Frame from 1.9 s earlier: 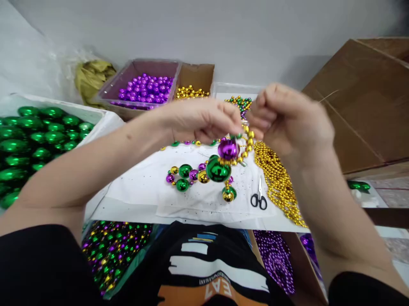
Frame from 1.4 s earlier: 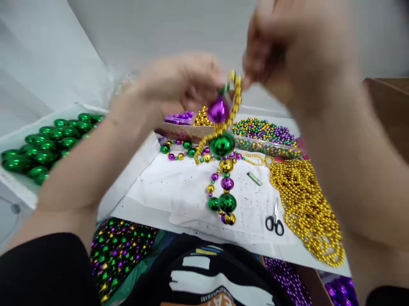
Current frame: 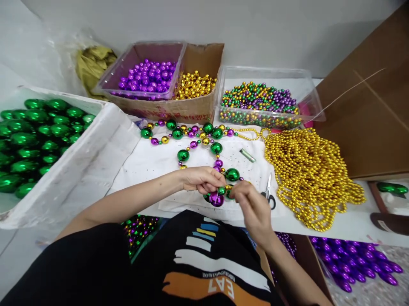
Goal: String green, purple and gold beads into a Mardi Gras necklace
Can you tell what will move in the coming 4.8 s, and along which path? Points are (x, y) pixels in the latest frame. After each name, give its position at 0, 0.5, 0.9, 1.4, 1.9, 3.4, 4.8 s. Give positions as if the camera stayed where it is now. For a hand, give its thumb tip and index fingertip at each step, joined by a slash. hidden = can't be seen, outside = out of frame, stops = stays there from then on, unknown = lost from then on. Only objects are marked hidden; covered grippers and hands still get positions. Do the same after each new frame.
green, purple and gold bead necklace: (214, 172) (216, 174) (220, 174) (220, 179) (217, 169) (205, 175) (207, 175)
left hand: (228, 189)/(221, 189) (236, 197)/(223, 195) (232, 194)/(220, 193) (225, 209)/(216, 205) (204, 187)/(200, 193) (175, 203)/(175, 208) (186, 188)/(187, 192)
right hand: (239, 193)/(235, 201) (252, 186)/(252, 198) (247, 214)/(243, 222) (223, 219)/(218, 226) (221, 186)/(214, 179) (196, 184)/(197, 191) (188, 193)/(185, 191)

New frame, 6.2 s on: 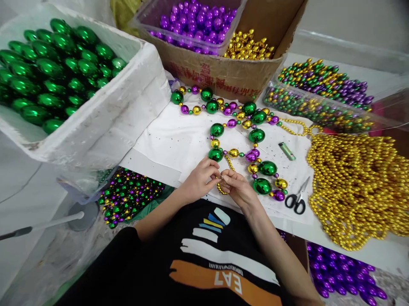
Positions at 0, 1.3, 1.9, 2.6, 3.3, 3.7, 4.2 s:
left hand: (218, 178)/(220, 178) (217, 175)/(216, 179) (220, 169)/(217, 173) (222, 181)/(220, 179) (216, 163)/(220, 168) (222, 183)/(223, 184) (226, 176)/(221, 180)
right hand: (223, 176)/(223, 178) (220, 176)/(221, 180) (218, 181)/(216, 180) (224, 185)/(225, 186) (224, 183)/(225, 186) stops

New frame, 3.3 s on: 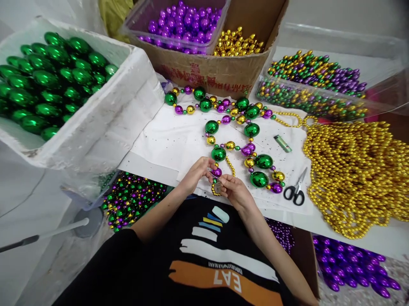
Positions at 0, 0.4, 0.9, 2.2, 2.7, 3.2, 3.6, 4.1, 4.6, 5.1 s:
left hand: (210, 159)/(215, 164) (218, 179)/(219, 180) (221, 171)/(217, 176) (217, 168)/(218, 173) (219, 170)/(218, 171) (202, 169)/(200, 174) (199, 164)/(194, 173) (200, 164)/(195, 172) (194, 162)/(191, 168) (201, 160)/(195, 166)
right hand: (219, 178)/(221, 181) (219, 177)/(220, 181) (222, 176)/(222, 179) (218, 175)/(217, 178) (220, 171)/(222, 175) (235, 166)/(237, 171) (233, 167)/(238, 175) (233, 170)/(238, 177) (230, 170)/(232, 175) (232, 168)/(234, 174)

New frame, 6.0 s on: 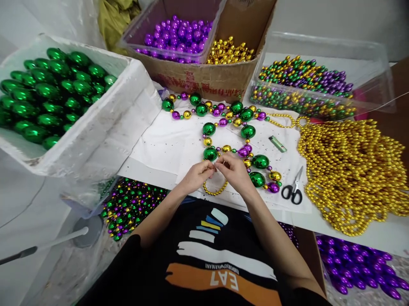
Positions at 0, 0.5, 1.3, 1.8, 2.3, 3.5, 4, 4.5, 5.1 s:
left hand: (214, 170)/(212, 173) (215, 169)/(210, 173) (210, 169)/(207, 170) (210, 171)/(207, 171) (207, 168)/(210, 169) (205, 168)/(204, 168) (197, 162)/(196, 166) (201, 186)/(199, 191) (186, 164)/(182, 174)
right hand: (216, 163)/(218, 168) (218, 158)/(216, 160) (215, 178)/(215, 184) (209, 175)/(210, 180) (208, 172)/(209, 174) (227, 166)/(229, 170) (224, 167)/(225, 171) (221, 168)/(222, 172) (224, 171)/(229, 177)

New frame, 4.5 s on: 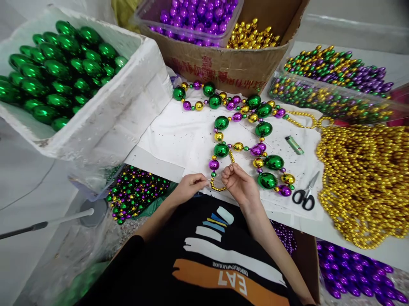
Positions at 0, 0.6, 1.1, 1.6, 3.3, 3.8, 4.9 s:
green, purple and gold bead necklace: (248, 152) (247, 151) (247, 150) (259, 146) (233, 150) (219, 158) (227, 154)
left hand: (209, 182)/(207, 187) (196, 158)/(190, 168) (196, 156)/(190, 167) (246, 155)/(241, 163) outside/(166, 15) (233, 119)/(234, 118) (296, 162)/(288, 163)
right hand: (232, 165)/(234, 169) (235, 168)/(240, 175) (234, 167)/(237, 173) (248, 152)/(242, 150) unknown

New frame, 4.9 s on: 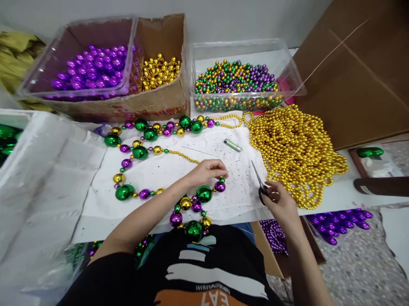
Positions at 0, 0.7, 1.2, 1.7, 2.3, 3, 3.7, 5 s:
black-handled scissors: (261, 185) (245, 195) (243, 197) (242, 196) (240, 196) (240, 195) (249, 180) (240, 166)
green lighter: (233, 145) (233, 145) (233, 145) (233, 145) (233, 145) (233, 145) (233, 145) (245, 140)
left hand: (228, 173)/(225, 175) (235, 169)/(231, 171) (236, 173)/(228, 174) (236, 174)/(228, 175) (234, 174)/(227, 175) (233, 174)/(226, 175) (230, 171)/(230, 176) (213, 184)/(212, 190)
right hand: (261, 192)/(262, 182) (245, 202)/(239, 191) (241, 205)/(235, 192) (241, 205)/(234, 192) (240, 206)/(235, 193) (238, 204)/(233, 190) (253, 184)/(249, 176) (240, 146)/(237, 144)

